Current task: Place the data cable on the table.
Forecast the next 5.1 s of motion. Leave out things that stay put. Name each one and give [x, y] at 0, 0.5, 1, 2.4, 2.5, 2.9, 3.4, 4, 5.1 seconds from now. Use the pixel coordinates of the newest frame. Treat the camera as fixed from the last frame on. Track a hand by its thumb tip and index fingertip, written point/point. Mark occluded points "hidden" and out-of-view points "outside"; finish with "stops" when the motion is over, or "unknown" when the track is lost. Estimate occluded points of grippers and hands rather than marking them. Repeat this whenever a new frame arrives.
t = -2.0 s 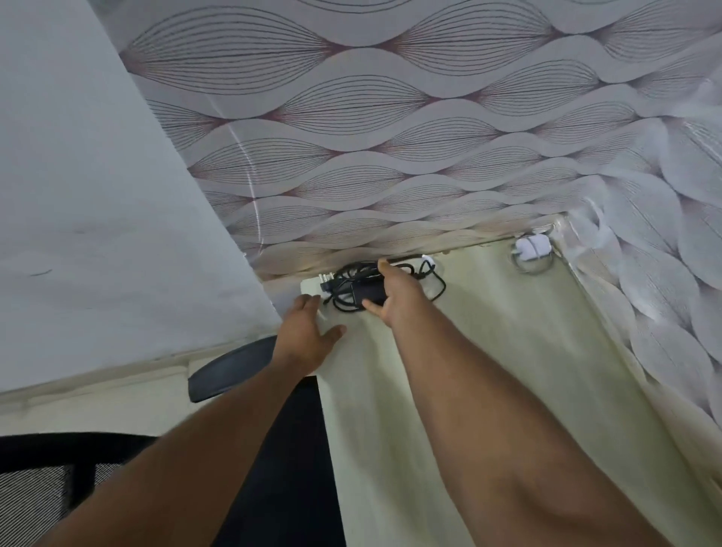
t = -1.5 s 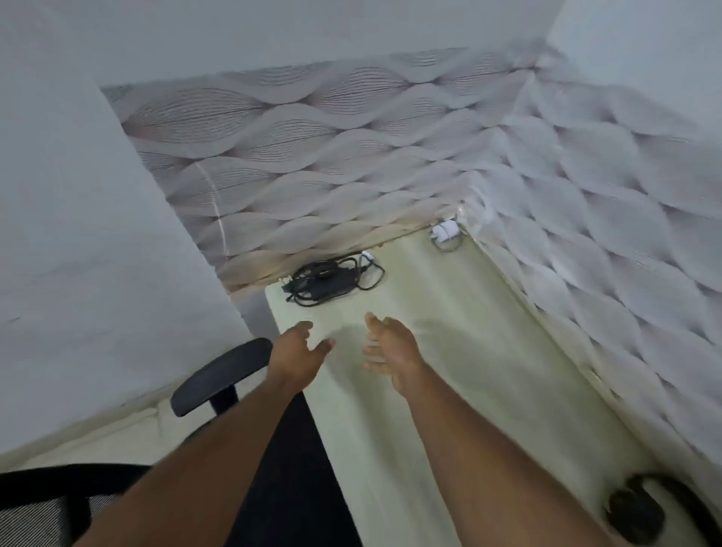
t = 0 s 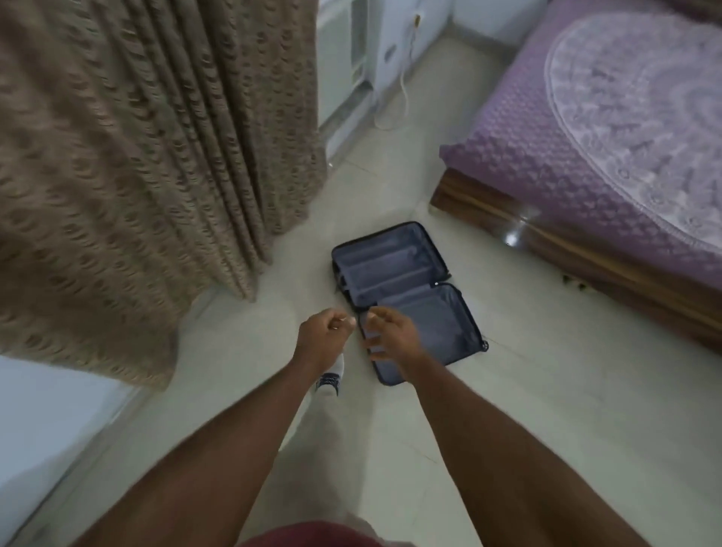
dark navy hard-shell suitcase: [406, 300] [406, 300] [406, 300] [406, 268] [411, 263] [416, 282] [412, 285] [410, 284] [375, 284]
left hand: [354, 319]/[348, 320] [358, 281]/[346, 283] [354, 282]/[342, 281] [368, 241]/[365, 229] [371, 242]/[371, 232] [368, 250]/[365, 245] [357, 272]/[361, 266] [384, 280]/[361, 258] [401, 310]/[399, 276]
right hand: [369, 317]/[367, 315] [377, 283]/[377, 288] [382, 295]/[387, 300] [410, 228]/[411, 224] [409, 243]/[412, 236] [397, 286]/[395, 281] [388, 314]/[388, 311] [435, 292]/[438, 296] [413, 290]/[425, 285]

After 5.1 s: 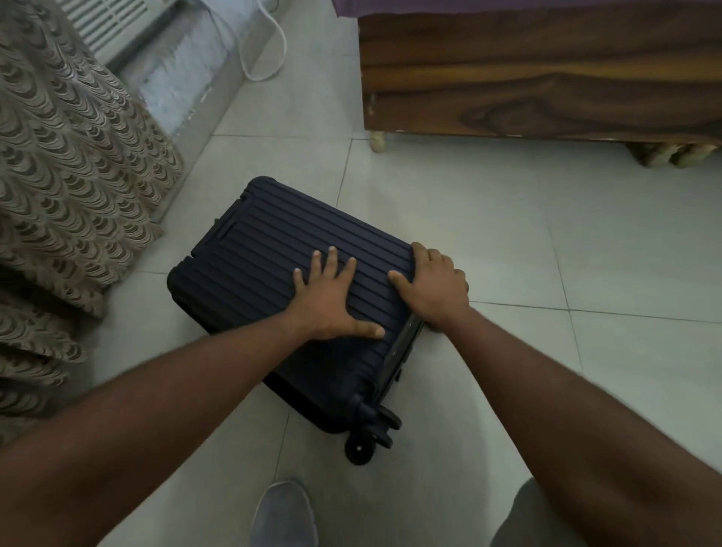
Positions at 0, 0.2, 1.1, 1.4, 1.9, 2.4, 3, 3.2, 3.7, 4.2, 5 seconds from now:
dark navy hard-shell suitcase: [302, 295] [304, 297] [301, 244] [304, 245] [312, 241] [368, 249] [393, 241] [400, 235] [410, 227] [418, 231] [424, 239]
left hand: [384, 331]/[350, 255] [405, 367]/[362, 274] [308, 342]/[355, 306] [324, 343]/[363, 307] [334, 333]/[368, 300] [449, 294]/[465, 251] [483, 287]/[502, 228] [448, 302]/[472, 242] [460, 280]/[478, 232] [444, 323]/[487, 254] [414, 350]/[433, 322]
right hand: [392, 270]/[416, 251] [394, 271]/[424, 254] [371, 326]/[376, 304] [360, 312]/[360, 297] [381, 318]/[375, 317] [470, 323]/[469, 327] [476, 319]/[468, 317] [492, 299]/[485, 300] [485, 306]/[477, 305] [456, 317]/[452, 312] [475, 324]/[467, 321]

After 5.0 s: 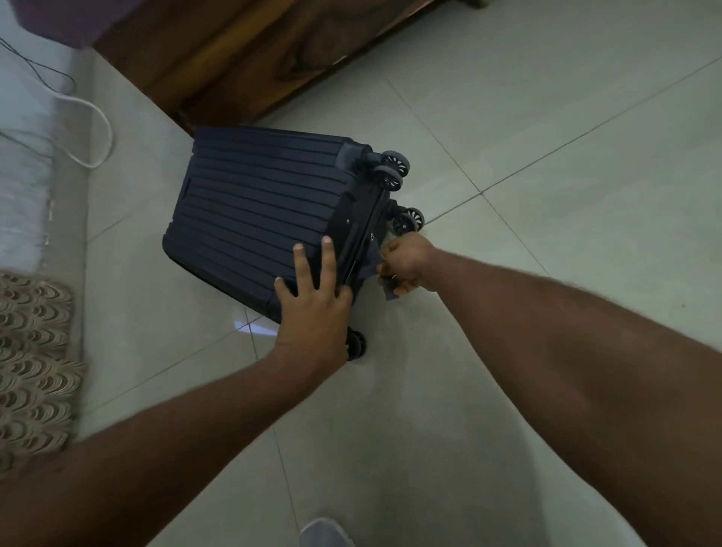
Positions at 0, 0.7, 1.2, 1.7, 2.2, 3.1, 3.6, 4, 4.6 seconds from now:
dark navy hard-shell suitcase: [278, 223] [273, 209] [275, 208] [274, 212] [272, 213] [269, 210] [314, 186] [339, 178] [358, 166]
left hand: [335, 336]/[338, 297] [304, 281]/[314, 259] [309, 280]/[317, 258] [315, 280]/[321, 264] [313, 292]/[320, 274] [326, 282]/[316, 266] [427, 246]/[430, 207] [492, 184]/[480, 158] [467, 193]/[481, 123]
right hand: [388, 268]/[380, 271] [364, 250]/[369, 244] [379, 264]/[358, 248] [368, 253]/[381, 242] [364, 254]/[380, 251] [394, 269]/[380, 276] [466, 245]/[465, 242] [502, 232]/[493, 239] [516, 207]/[507, 208]

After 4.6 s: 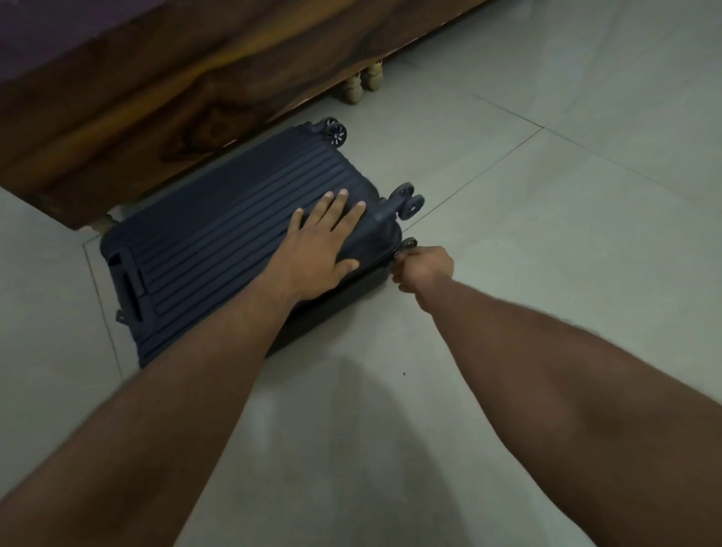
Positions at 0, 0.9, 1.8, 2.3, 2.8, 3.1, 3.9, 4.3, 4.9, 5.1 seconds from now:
dark navy hard-shell suitcase: [250, 242] [318, 231] [318, 232] [351, 220] [352, 220] [354, 220] [271, 237] [271, 249] [285, 245] [286, 248]
left hand: [356, 258]/[357, 200] [345, 287]/[338, 231] [324, 304]/[305, 246] [302, 341]/[296, 271] [312, 329]/[296, 272] [314, 327]/[299, 270] [311, 336]/[283, 287] [341, 328]/[303, 302] [336, 306]/[307, 293] [351, 296]/[319, 290]
right hand: [401, 265]/[393, 267] [418, 254]/[416, 262] [361, 317]/[356, 325] [414, 286]/[409, 286] [418, 283]/[415, 285] [403, 302]/[399, 306] [375, 290]/[375, 298] [391, 294]/[390, 298] [410, 311]/[400, 317] [393, 328]/[387, 334]

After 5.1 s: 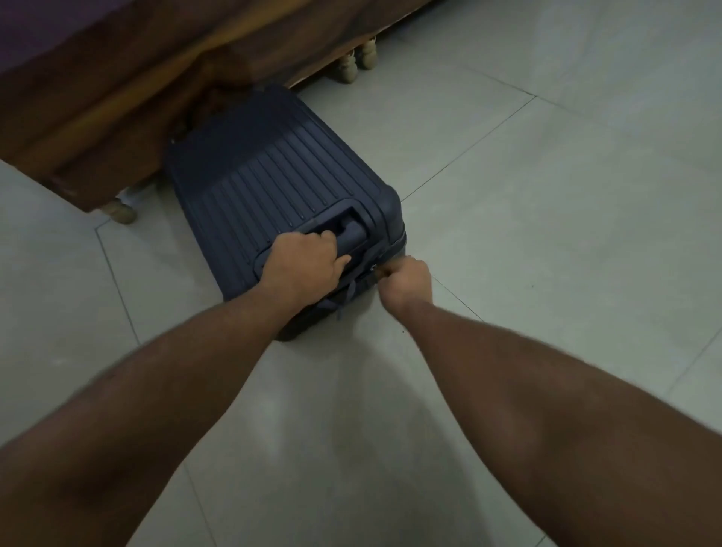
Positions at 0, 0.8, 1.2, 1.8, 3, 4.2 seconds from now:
dark navy hard-shell suitcase: [287, 209] [279, 222] [279, 215] [273, 209] [274, 212] [279, 215]
left hand: [348, 251]/[319, 248] [334, 310]/[354, 232] [328, 292]/[340, 203] [322, 272]/[328, 178] [327, 275]/[335, 183] [362, 238]/[358, 191]
right hand: [390, 284]/[384, 289] [366, 297]/[371, 292] [346, 274]/[348, 269] [349, 263]/[344, 246] [362, 244]/[371, 247] [396, 282]/[392, 283]

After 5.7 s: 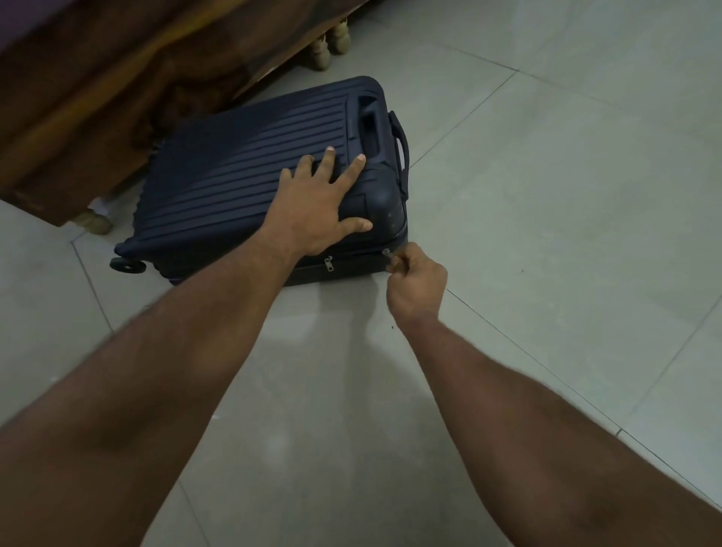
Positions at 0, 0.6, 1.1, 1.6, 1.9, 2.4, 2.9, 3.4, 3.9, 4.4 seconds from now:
dark navy hard-shell suitcase: [273, 184] [270, 189] [253, 202] [25, 78] outside outside outside outside outside outside
left hand: [371, 220]/[360, 154] [365, 222]/[349, 165] [330, 257]/[309, 192] outside outside outside outside outside outside outside
right hand: [405, 274]/[394, 270] [413, 232]/[407, 243] [380, 198]/[375, 219] outside/[176, 16] outside outside outside outside unknown

